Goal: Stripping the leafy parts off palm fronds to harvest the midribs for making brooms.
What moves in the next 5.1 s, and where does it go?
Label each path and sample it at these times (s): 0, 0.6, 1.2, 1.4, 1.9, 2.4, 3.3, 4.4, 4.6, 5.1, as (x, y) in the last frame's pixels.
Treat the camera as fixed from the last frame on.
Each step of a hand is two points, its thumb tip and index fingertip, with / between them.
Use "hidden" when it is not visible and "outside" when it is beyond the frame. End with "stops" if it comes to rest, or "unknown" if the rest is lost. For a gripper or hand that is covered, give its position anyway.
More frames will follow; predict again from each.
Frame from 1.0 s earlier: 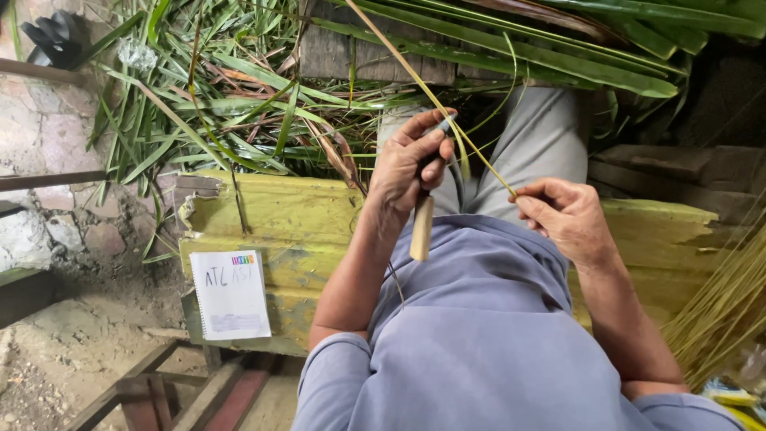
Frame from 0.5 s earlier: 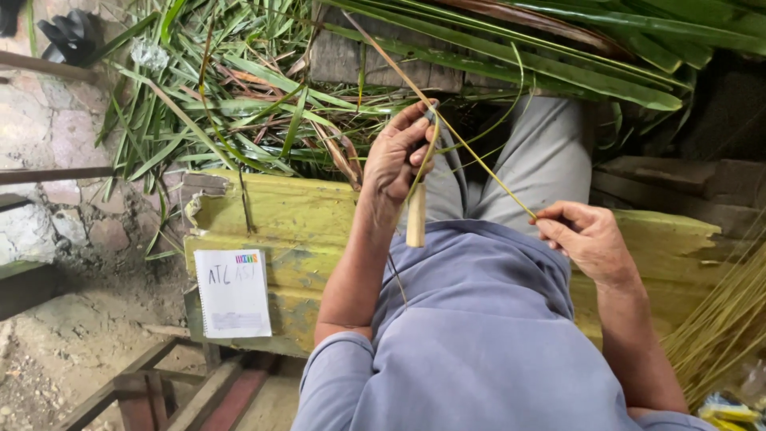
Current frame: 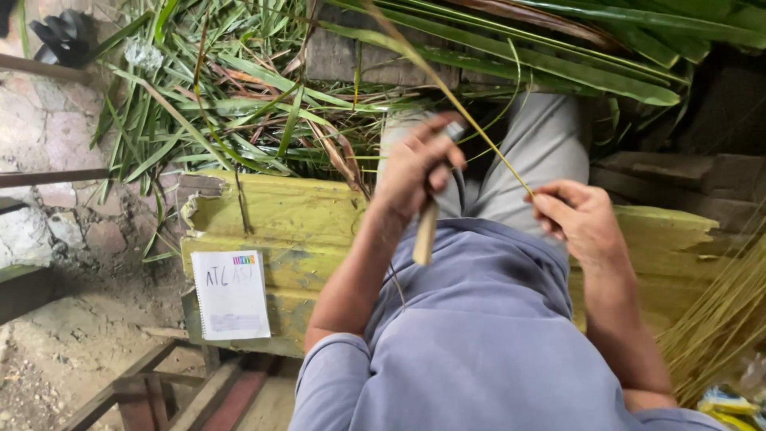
knife with wooden handle: (433, 195) (465, 226) (448, 207) (434, 199) (410, 174) (411, 174) (419, 191) (378, 160) (354, 149) (419, 194)
thin yellow palm midrib: (454, 99) (444, 94) (440, 99) (439, 104) (433, 119) (434, 120) (455, 117) (465, 165) (468, 174) (448, 123)
left hand: (446, 137)/(455, 120) (487, 180)/(495, 162) (459, 150)/(463, 130) (444, 139)/(450, 120) (410, 115)/(413, 97) (410, 113)/(412, 96) (425, 132)/(434, 110) (369, 101)/(371, 80) (338, 87)/(335, 69) (426, 136)/(428, 113)
right hand: (540, 200)/(532, 198) (515, 177)/(511, 177) (517, 190)/(511, 190) (523, 199)/(516, 200) (535, 220)/(526, 221) (533, 225)/(526, 225) (550, 220)/(542, 212) (557, 244)/(549, 233) (565, 242)/(558, 234) (545, 216)/(534, 213)

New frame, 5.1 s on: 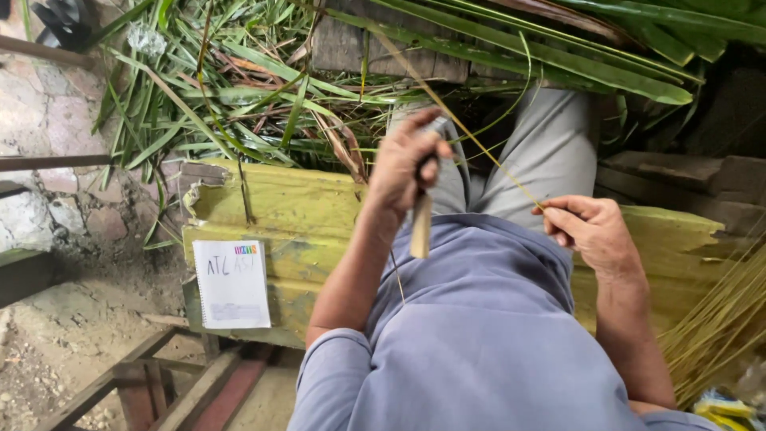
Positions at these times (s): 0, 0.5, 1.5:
knife with wooden handle: (425, 189) (452, 204) (375, 159)
thin yellow palm midrib: (455, 119) (458, 119) (491, 151)
left hand: (433, 131)/(436, 108) (466, 151)/(471, 132) (362, 89)/(352, 62)
right hand: (552, 214)/(541, 211) (531, 198)/(526, 190) (568, 221)/(559, 220)

